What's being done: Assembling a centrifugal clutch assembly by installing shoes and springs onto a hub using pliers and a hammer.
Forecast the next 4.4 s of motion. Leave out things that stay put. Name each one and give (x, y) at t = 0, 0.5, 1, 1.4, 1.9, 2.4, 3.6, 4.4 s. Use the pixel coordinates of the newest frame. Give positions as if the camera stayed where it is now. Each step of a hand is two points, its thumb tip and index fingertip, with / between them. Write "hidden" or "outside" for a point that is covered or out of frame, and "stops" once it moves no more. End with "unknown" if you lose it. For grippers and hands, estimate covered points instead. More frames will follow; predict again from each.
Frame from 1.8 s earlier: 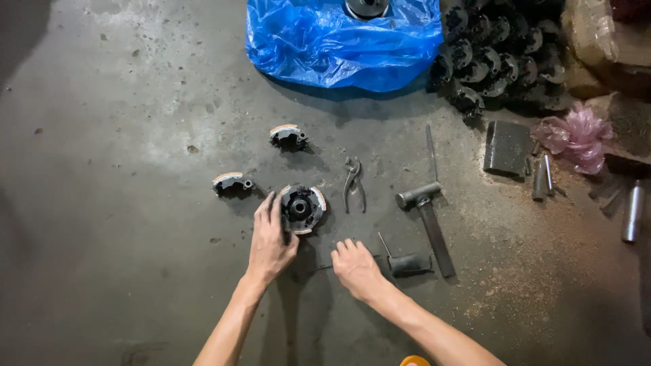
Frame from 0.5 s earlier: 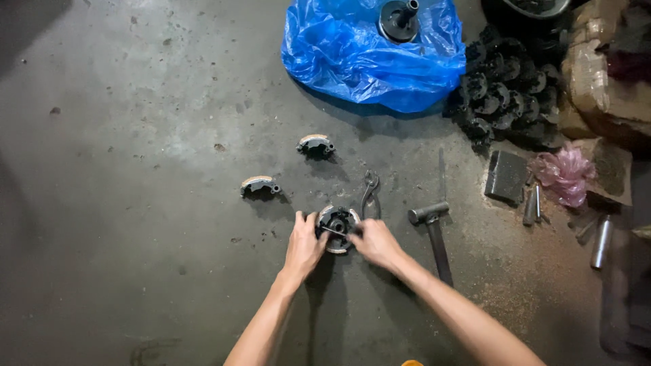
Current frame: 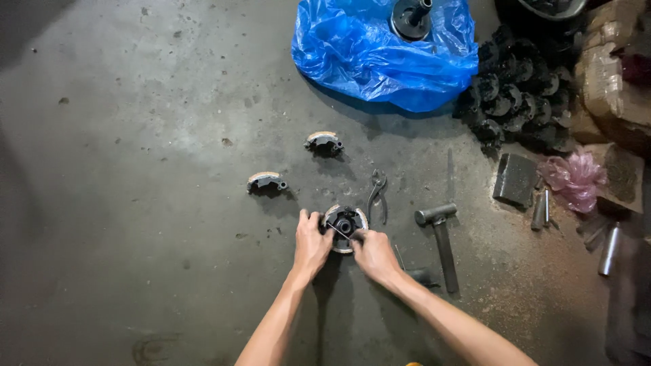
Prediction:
long spring hook tool: (348, 237) (358, 223) (367, 208) (376, 196) (369, 217) (351, 226) (346, 226) hidden
left hand: (330, 233)/(324, 222) (328, 226)/(321, 219) (321, 220)/(318, 221) (321, 223)/(320, 207) (347, 248)/(323, 225) (334, 237)/(315, 209) (334, 226)/(324, 217) (330, 219)/(324, 219)
right hand: (355, 242)/(350, 242) (346, 232)/(347, 223) (327, 212)/(327, 213) (383, 199)/(387, 203) (377, 220)/(376, 218) (354, 228)/(356, 230) (350, 231)/(350, 234) (340, 215)/(344, 223)

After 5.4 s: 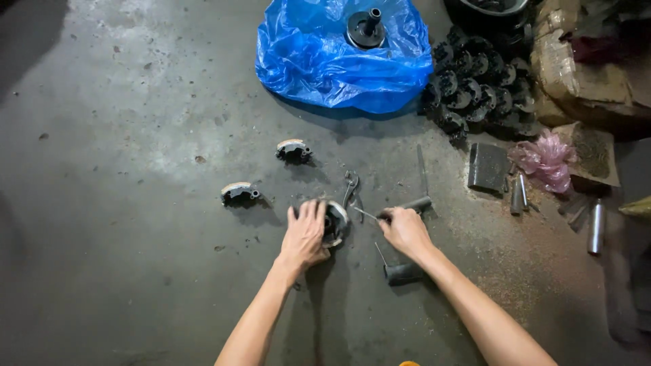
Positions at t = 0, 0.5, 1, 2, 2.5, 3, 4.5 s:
centrifugal clutch assembly with shoes: (325, 223) (318, 228) (315, 228) (313, 227) (312, 235) (322, 235) (303, 230)
long spring hook tool: (378, 218) (329, 217) hidden hidden hidden (348, 272) (364, 276)
left hand: (321, 251)/(322, 201) (312, 254)/(297, 233) (307, 235)/(295, 215) (304, 231)/(297, 223) (298, 213)/(294, 210) (276, 242)/(276, 229) (296, 259)/(286, 213)
right hand: (382, 223)/(381, 220) (332, 225)/(338, 223) (326, 221)/(329, 219) (323, 231)/(318, 236) (294, 211)/(301, 215) (358, 280)/(353, 268) (351, 206)/(367, 197)

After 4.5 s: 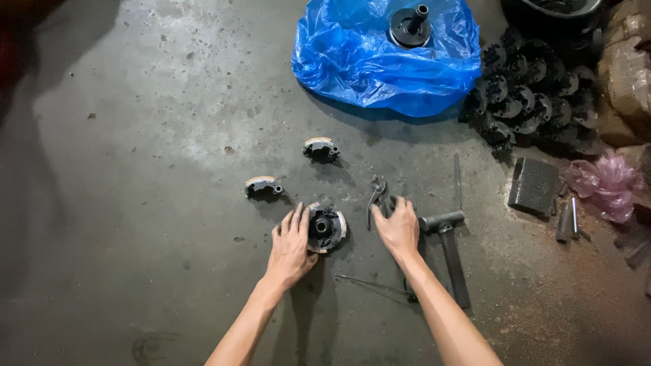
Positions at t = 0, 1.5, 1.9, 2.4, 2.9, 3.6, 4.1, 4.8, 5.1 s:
centrifugal clutch assembly with shoes: (321, 228) (328, 225) (328, 226) (328, 224) (328, 224) (327, 220) (329, 220) (323, 214) (325, 213)
metal pliers: (377, 196) (383, 208) (393, 230) (378, 222) (364, 226) (377, 220) (368, 225) (380, 198) (373, 210)
left hand: (312, 257)/(307, 209) (343, 248)/(320, 208) (294, 236)/(290, 214) (344, 247)/(320, 206) (343, 246)/(319, 206) (334, 236)/(317, 199) (333, 250)/(325, 202) (341, 234)/(308, 194) (341, 236)/(312, 192)
right hand: (375, 209)/(392, 201) (377, 229)/(399, 213) (397, 245)/(398, 231) (375, 218)/(366, 219) (354, 223)/(348, 227) (384, 211)/(371, 210) (361, 219)/(357, 223) (371, 195)/(379, 195) (378, 247)/(390, 230)

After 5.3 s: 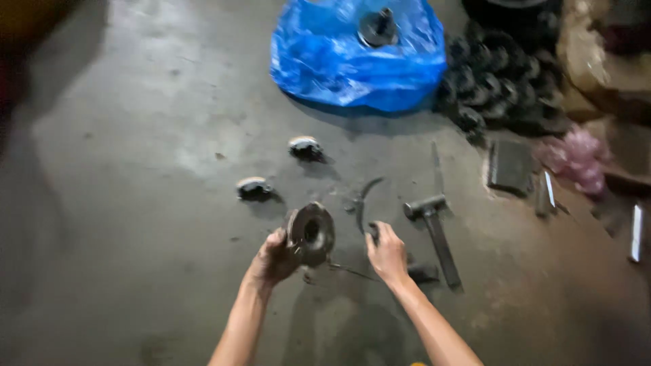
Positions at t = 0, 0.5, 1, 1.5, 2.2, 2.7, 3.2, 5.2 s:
centrifugal clutch assembly with shoes: (309, 235) (268, 246) (283, 238) (298, 231) (310, 236) (318, 237) (325, 249) hidden
long spring hook tool: (364, 276) (345, 274) (364, 241) (401, 217) (401, 217) (401, 217) (401, 217) hidden
short black-handled screwdriver: hidden (400, 267) (400, 264) (400, 261) (359, 243) (358, 240) (359, 242) hidden
left hand: (277, 232)/(298, 222) (227, 239)/(261, 222) (251, 225)/(276, 222) (308, 256)/(295, 206) (331, 251)/(304, 203) (326, 264)/(321, 209) (321, 281)/(334, 227) unknown
right hand: (368, 236)/(372, 225) (350, 268)/(351, 266) (356, 241)/(360, 232) (401, 285)/(409, 258) (358, 246)/(348, 237) (358, 246)/(352, 244) (360, 254)/(357, 250) unknown

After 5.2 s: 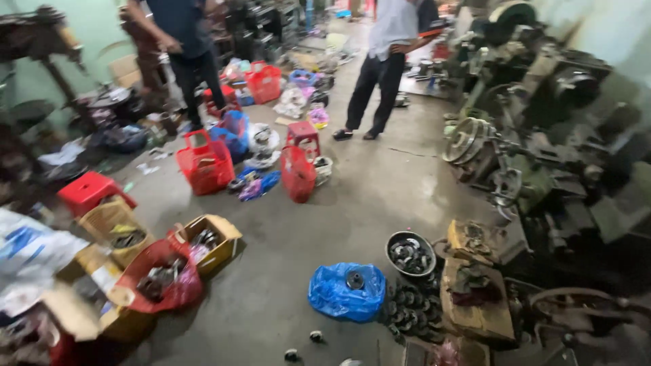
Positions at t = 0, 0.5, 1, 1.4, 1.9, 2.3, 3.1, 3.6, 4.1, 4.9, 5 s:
centrifugal clutch assembly with shoes: hidden hidden (296, 289) (250, 211) (259, 154) (255, 156) (242, 159) (242, 159) (249, 160) hidden hidden
brownish clutch drum with shaft: hidden hidden hidden hidden hidden hidden (248, 148) (249, 134) (250, 130) (246, 149) (246, 148)

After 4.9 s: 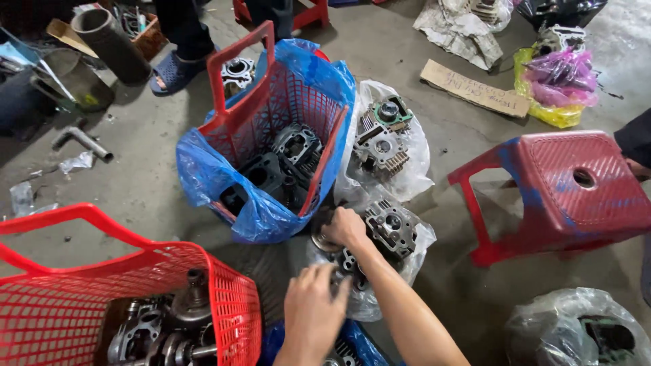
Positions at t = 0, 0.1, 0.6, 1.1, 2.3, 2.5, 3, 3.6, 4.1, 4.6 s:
red basket with blue plastic bag: (270, 147) (270, 147) (273, 150) (294, 158) (285, 146) (284, 154) (290, 153) (266, 109) (276, 93) (276, 93)
dark clutch hub plate: hidden hidden hidden hidden (290, 221) (298, 223) (309, 232) (269, 124) hidden hidden
left hand: (345, 283)/(335, 271) (357, 282)/(343, 261) (293, 255)/(278, 211) (316, 279)/(310, 274) (301, 276)/(302, 269) (308, 287)/(305, 282) (318, 290)/(310, 292) (265, 248)/(269, 226) unknown
right hand: (329, 228)/(341, 226) (337, 215)/(347, 216) (328, 168)/(338, 163) (357, 206)/(361, 197) (303, 187)/(306, 189) (308, 204)/(311, 206) (330, 211)/(338, 217) (288, 145)/(315, 150) unknown

